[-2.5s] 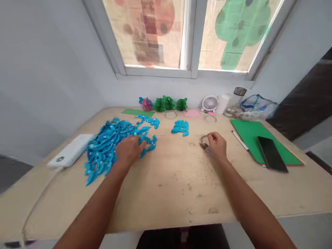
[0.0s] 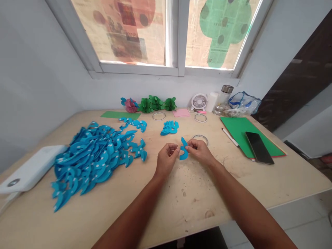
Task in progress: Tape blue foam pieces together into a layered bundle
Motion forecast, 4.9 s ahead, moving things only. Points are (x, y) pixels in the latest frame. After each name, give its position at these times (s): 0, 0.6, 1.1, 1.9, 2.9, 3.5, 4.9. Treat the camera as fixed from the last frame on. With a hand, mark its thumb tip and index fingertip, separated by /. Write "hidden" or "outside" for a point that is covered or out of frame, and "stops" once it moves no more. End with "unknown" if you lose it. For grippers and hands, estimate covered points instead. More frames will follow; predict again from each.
blue curved foam piece: (184, 149) (180, 156) stops
small thread snips: (200, 151) (200, 151) (198, 149) (197, 146) (196, 144) (196, 143) (208, 156)
right hand: (187, 148)/(187, 151) (204, 137)/(202, 139) (198, 144)/(195, 144) (197, 142)/(197, 143) (199, 139)/(199, 141) (199, 138)/(199, 139) (184, 145)/(183, 144)

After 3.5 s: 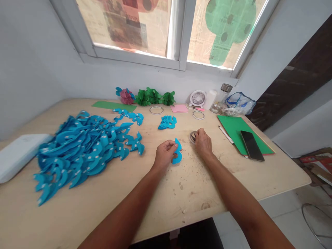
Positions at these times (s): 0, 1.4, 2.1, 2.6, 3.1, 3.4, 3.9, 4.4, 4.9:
small thread snips: (195, 139) (206, 150) stops
right hand: (197, 135)/(196, 136) (184, 140)/(182, 139) (183, 141)/(178, 146) (183, 141)/(177, 145) (184, 141)/(178, 142) stops

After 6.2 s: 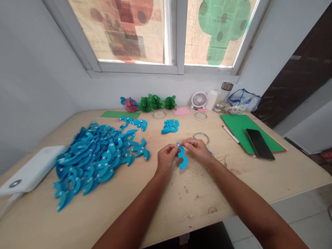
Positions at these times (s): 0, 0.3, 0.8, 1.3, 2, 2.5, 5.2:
small thread snips: (209, 151) (209, 151) (209, 151) (209, 151) (208, 132) (210, 137) (209, 137)
left hand: (180, 148)/(180, 149) (179, 148)/(180, 149) (186, 150)/(186, 153) (184, 150)/(183, 152) (184, 151)/(185, 151) (188, 153)/(187, 151) (205, 149)/(207, 139)
right hand: (184, 145)/(179, 147) (185, 144)/(182, 144) (184, 145)/(186, 148) (204, 130)/(200, 133) (208, 134)/(208, 135) (205, 141)/(210, 140) (206, 139)/(208, 138)

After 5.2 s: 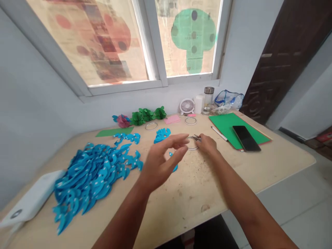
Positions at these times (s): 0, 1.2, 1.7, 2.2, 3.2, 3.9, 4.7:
thin white tape roll: (191, 143) (177, 140) (171, 139) (171, 138) (176, 151) (180, 153) (175, 153)
small thread snips: (198, 138) (187, 137) (188, 136) (184, 141) (185, 140) (185, 140) (191, 133)
left hand: (185, 150)/(188, 141) (171, 145)/(172, 143) (170, 146)/(170, 147) (169, 146)/(169, 146) (167, 145)/(170, 155) (177, 149)/(179, 146) (175, 147)/(177, 144)
right hand: (196, 141)/(199, 139) (182, 140)/(183, 143) (183, 139)/(183, 141) (179, 144)/(182, 149) (181, 143)/(183, 145) (182, 145)/(185, 147) (186, 136)/(185, 132)

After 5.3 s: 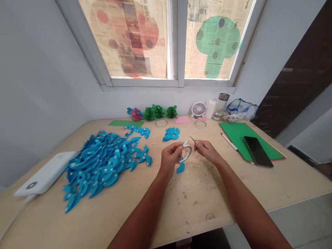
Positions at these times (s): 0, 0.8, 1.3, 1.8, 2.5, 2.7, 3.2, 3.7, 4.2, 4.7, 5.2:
right hand: (195, 142)/(196, 152) (192, 144)/(196, 154) (192, 145)/(195, 154) (192, 144)/(196, 153) (191, 144)/(196, 154) (192, 143)/(196, 153) (190, 146)/(197, 153) stops

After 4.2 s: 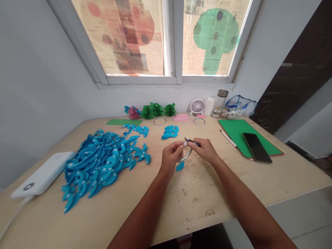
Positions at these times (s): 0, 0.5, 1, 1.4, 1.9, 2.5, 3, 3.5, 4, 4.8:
right hand: (188, 144)/(197, 150) (187, 144)/(196, 150) (187, 146)/(195, 151) (187, 144)/(195, 151) (187, 145)/(195, 150) (189, 143)/(193, 146) (189, 144)/(192, 146) (189, 143)/(192, 145) (187, 145)/(194, 149) (186, 147)/(193, 150)

